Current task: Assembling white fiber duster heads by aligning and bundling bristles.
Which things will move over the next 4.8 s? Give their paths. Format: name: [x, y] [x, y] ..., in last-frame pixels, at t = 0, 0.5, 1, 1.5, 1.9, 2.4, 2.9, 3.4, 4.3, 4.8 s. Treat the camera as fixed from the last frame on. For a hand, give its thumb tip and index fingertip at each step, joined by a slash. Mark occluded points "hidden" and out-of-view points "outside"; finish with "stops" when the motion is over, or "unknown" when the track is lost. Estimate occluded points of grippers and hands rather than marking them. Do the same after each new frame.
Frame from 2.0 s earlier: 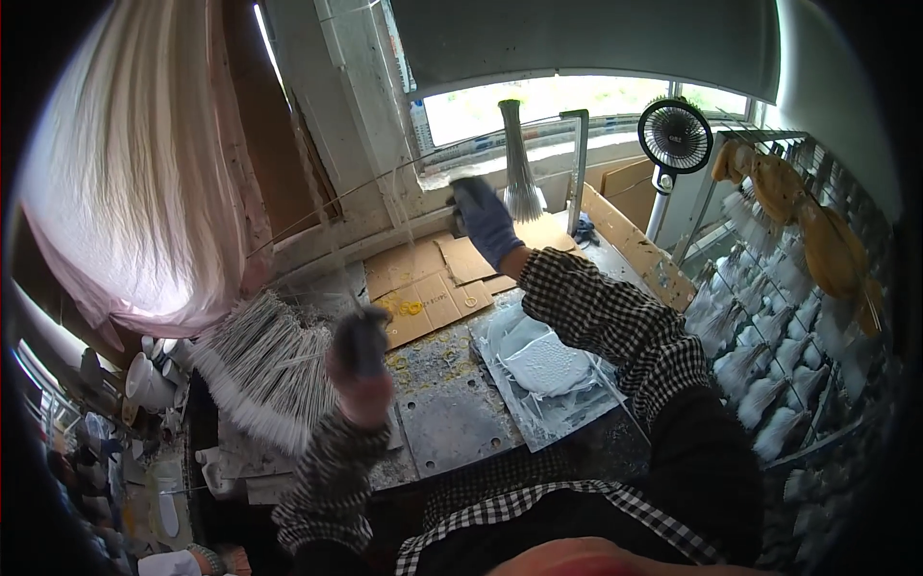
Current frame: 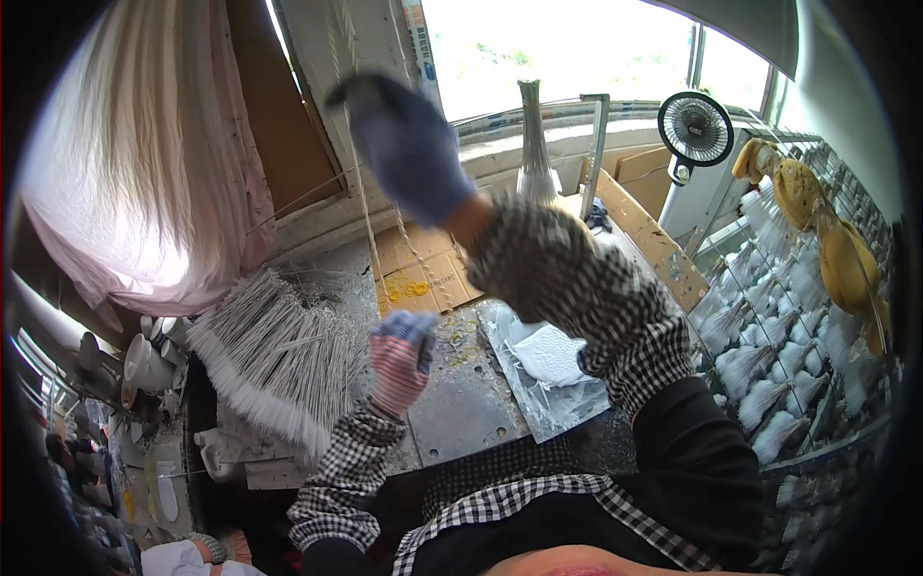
beaded blind pull cord: [369, 238] [367, 308] [467, 209] [363, 245] [390, 217] [330, 201] [340, 262] [424, 230] [395, 141] [469, 70]
left hand: [426, 331]/[424, 319] [418, 162]/[423, 153] [475, 326]/[461, 342] outside [421, 319]/[416, 306] [364, 275]/[372, 253] [271, 113]/[265, 82] [455, 339]/[451, 335] [485, 429]/[485, 408] [488, 437]/[483, 422]
right hand: [346, 124]/[334, 116] [415, 324]/[396, 313] unknown

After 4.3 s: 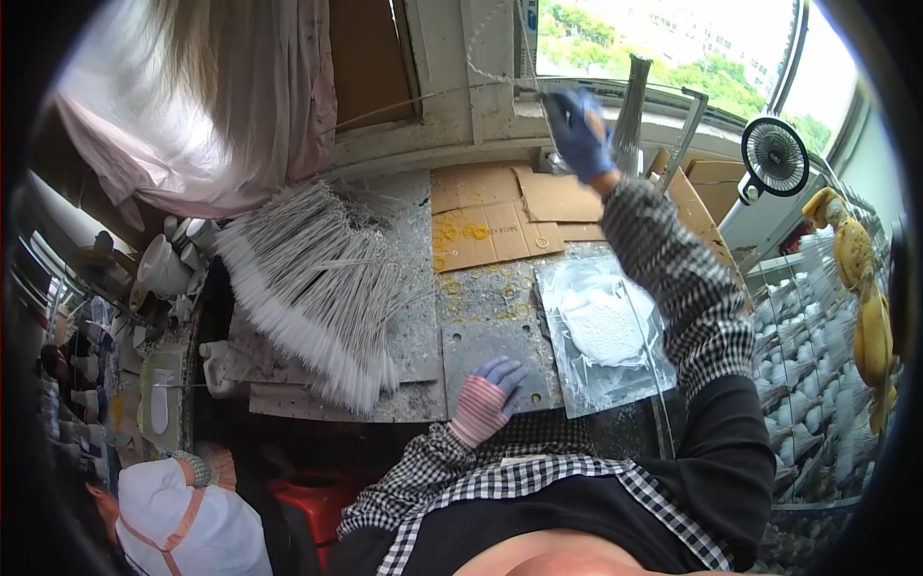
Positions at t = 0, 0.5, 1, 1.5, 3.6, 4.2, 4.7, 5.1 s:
beaded blind pull cord: [498, 75] [571, 31] [554, 76] [535, 107] hidden hidden hidden hidden
bundle of wire-stemmed white brushes: hidden hidden hidden hidden [364, 380] [389, 395] [358, 399] [370, 397]
left hand: [518, 392]/[524, 371] [516, 400]/[515, 384] [516, 403]/[515, 386] [426, 322]/[384, 276] [408, 344]/[393, 339] [423, 374]/[419, 371] [398, 379]/[394, 374] [408, 383]/[401, 374]
right hand: [548, 104]/[545, 101] outside [528, 15]/[533, 21] [435, 293]/[428, 279] [367, 320]/[336, 315] [339, 290]/[313, 288] [384, 357]/[334, 354] [394, 357]/[344, 349]

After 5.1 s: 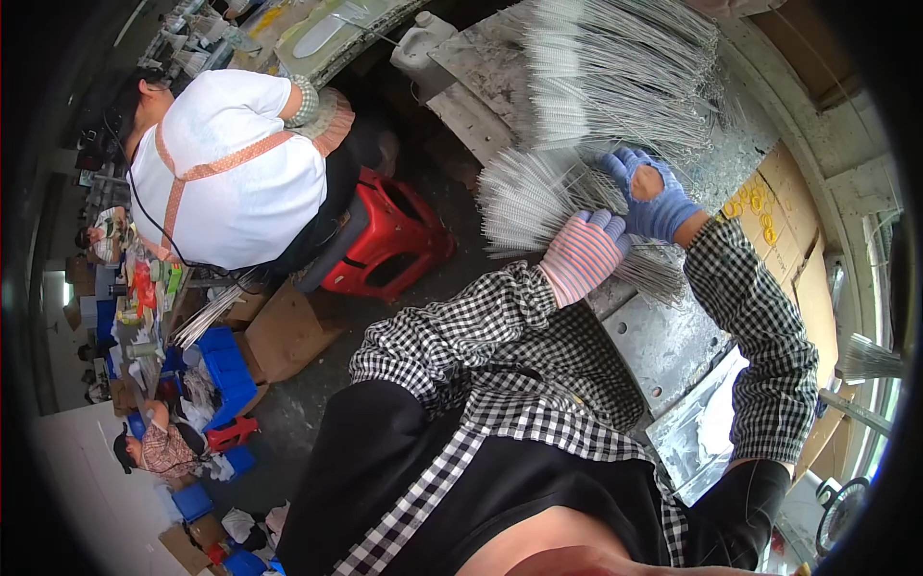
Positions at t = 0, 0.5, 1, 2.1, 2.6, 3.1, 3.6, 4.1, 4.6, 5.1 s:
bundle of wire-stemmed white brushes: [570, 216] [563, 242] [563, 241] [518, 417] [571, 359] [729, 310] [760, 321] [738, 305] [719, 293] [687, 288]
left hand: [617, 251]/[619, 238] [592, 279]/[603, 265] [609, 274]/[605, 268] [501, 429]/[536, 402] [594, 423]/[614, 370] [730, 360]/[767, 328] [759, 364]/[779, 348] [723, 361]/[737, 345] [711, 351]/[733, 303] [656, 326]/[677, 308]
right hand: [624, 214]/[596, 156] [625, 174]/[599, 148] [594, 197]/[570, 166] [605, 190]/[576, 151] [657, 313]/[575, 234] [676, 324]/[711, 287] [770, 388]/[838, 337] [732, 367]/[785, 284] [652, 325]/[719, 311] [638, 342]/[700, 324]

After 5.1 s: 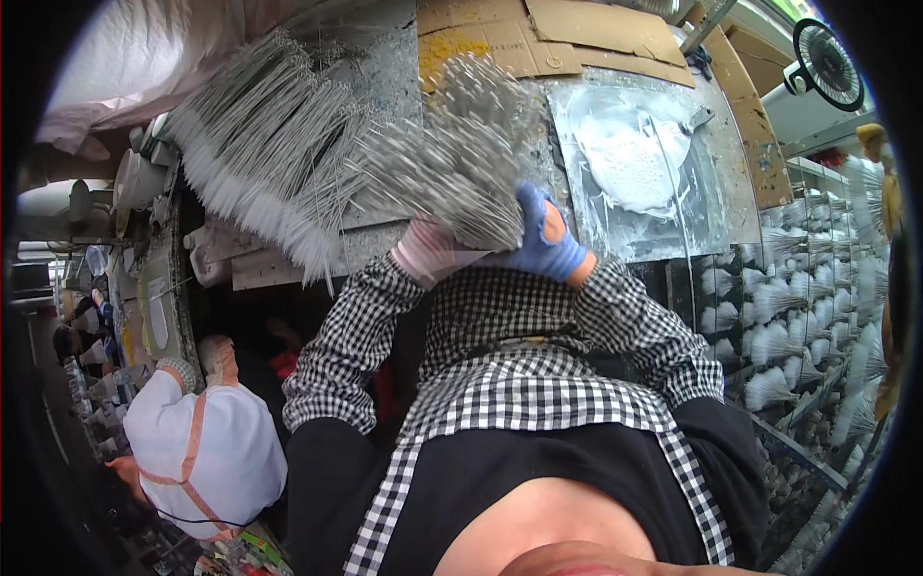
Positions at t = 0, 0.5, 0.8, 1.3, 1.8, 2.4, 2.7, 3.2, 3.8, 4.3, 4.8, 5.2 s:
bundle of wire-stemmed white brushes: [461, 173] [487, 247] [490, 225] [478, 248] [481, 257] [503, 247] [539, 247] [608, 171] [463, 263] [445, 257] [466, 269] [478, 261]
left hand: [483, 222]/[485, 189] [484, 228]/[474, 189] [500, 315]/[500, 273] [505, 328]/[487, 312] [504, 337]/[498, 319] [455, 328]/[441, 316] [371, 309]/[359, 295] [324, 369]/[308, 361] [501, 349]/[490, 326] [463, 320]/[506, 308] [525, 362]/[508, 311] [524, 343]/[520, 311]
right hand: [488, 247]/[496, 178] [496, 261]/[503, 207] [497, 338]/[503, 272] [497, 335]/[497, 297] [512, 336]/[494, 308] [531, 350]/[537, 297] [592, 321]/[594, 275] [659, 238]/[661, 169] [504, 349]/[504, 303] [506, 385]/[512, 295] [496, 353]/[499, 298] [494, 349]/[499, 292]

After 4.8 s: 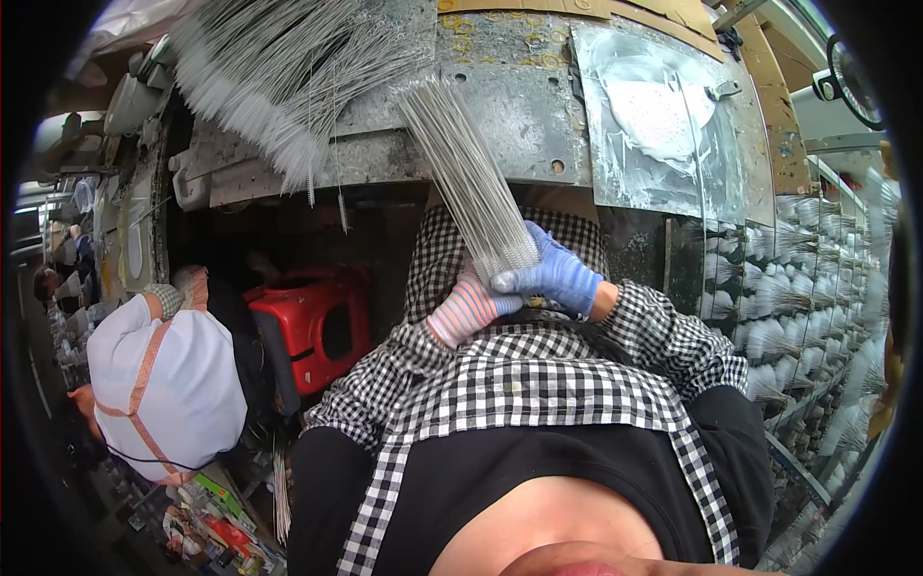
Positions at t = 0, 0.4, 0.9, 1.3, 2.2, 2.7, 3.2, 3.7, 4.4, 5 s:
bundle of wire-stemmed white brushes: [469, 187] [482, 184] [460, 208] [452, 227] [444, 82] [502, 103] [520, 64] [522, 93] [497, 54] [515, 90]
left hand: [522, 301]/[509, 242] [523, 281]/[521, 247] [540, 324]/[534, 275] [428, 214]/[431, 114] [503, 25]/outside [576, 33]/outside [536, 18]/outside [561, 29]/outside [507, 153]/[496, 83] [494, 170]/[509, 138]
right hand: [495, 278]/[501, 226] [491, 279]/[501, 223] [500, 304]/[509, 235] [516, 317]/[508, 247] [544, 146]/[546, 113] outside [316, 71]/[293, 0] [313, 37]/outside [483, 148]/[507, 82] [494, 238]/[507, 130]

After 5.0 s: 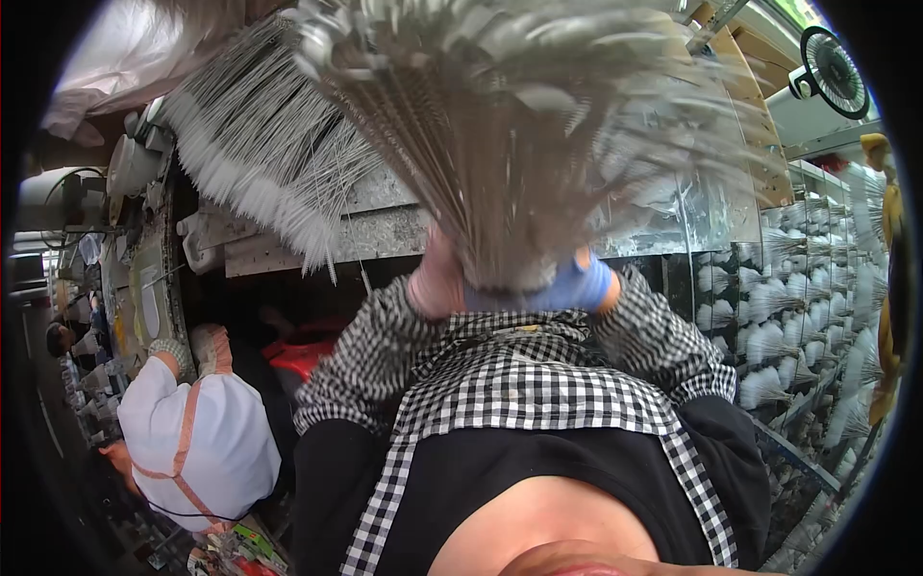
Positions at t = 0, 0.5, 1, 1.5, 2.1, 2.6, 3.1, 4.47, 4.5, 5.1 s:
bundle of wire-stemmed white brushes: [505, 166] [504, 229] [493, 238] [483, 219] [495, 275] [519, 206] [505, 124] [507, 139] [507, 141] [521, 158]
left hand: [492, 248]/[503, 208] [530, 325]/[525, 287] [518, 303]/[517, 286] [541, 334]/[547, 297] [484, 244]/[465, 166] [598, 208]/[563, 62] [539, 107]/[533, 95] [572, 107]/[568, 63] [574, 100]/[574, 54] [587, 89]/[598, 77]
right hand: [497, 305]/[501, 206] [504, 340]/[502, 276] [513, 327]/[497, 297] [522, 340]/[525, 260] [526, 363]/[514, 298] [507, 245]/[523, 156] [500, 220]/[520, 143] [476, 163]/[479, 138] [477, 161]/[480, 137] [472, 179]/[473, 144]

